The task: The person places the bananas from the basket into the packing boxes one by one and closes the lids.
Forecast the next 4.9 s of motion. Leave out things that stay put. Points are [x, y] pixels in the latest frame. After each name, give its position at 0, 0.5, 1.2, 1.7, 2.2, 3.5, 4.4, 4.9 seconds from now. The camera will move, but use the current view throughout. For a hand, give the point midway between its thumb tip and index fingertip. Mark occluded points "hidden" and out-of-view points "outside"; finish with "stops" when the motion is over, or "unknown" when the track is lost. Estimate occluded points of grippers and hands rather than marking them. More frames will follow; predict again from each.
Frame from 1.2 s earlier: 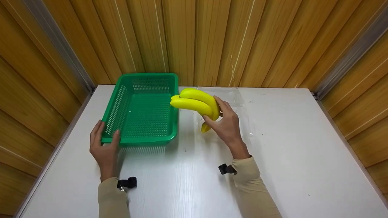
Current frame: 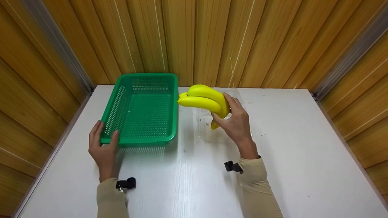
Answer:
bunch of yellow bananas: [207, 101] [209, 102] [216, 103] [220, 104] [223, 107] [224, 112] [222, 114] [222, 115]
right hand: [221, 105] [223, 106] [230, 107] [234, 108] [236, 110] [237, 114] [236, 117] [235, 117]

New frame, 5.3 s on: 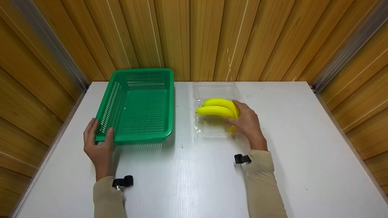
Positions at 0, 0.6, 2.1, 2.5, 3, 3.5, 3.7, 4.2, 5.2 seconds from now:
right hand: [233, 112] [232, 113] [235, 109] [240, 106] [245, 107] [246, 110] stops

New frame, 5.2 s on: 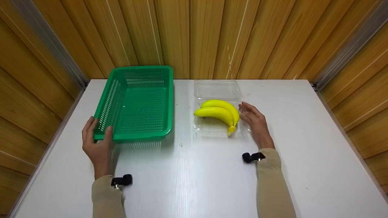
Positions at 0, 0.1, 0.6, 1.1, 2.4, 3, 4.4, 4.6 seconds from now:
left hand: [106, 125] [107, 125] [106, 124] [105, 124] [106, 117] [119, 111] [153, 104] [158, 104]

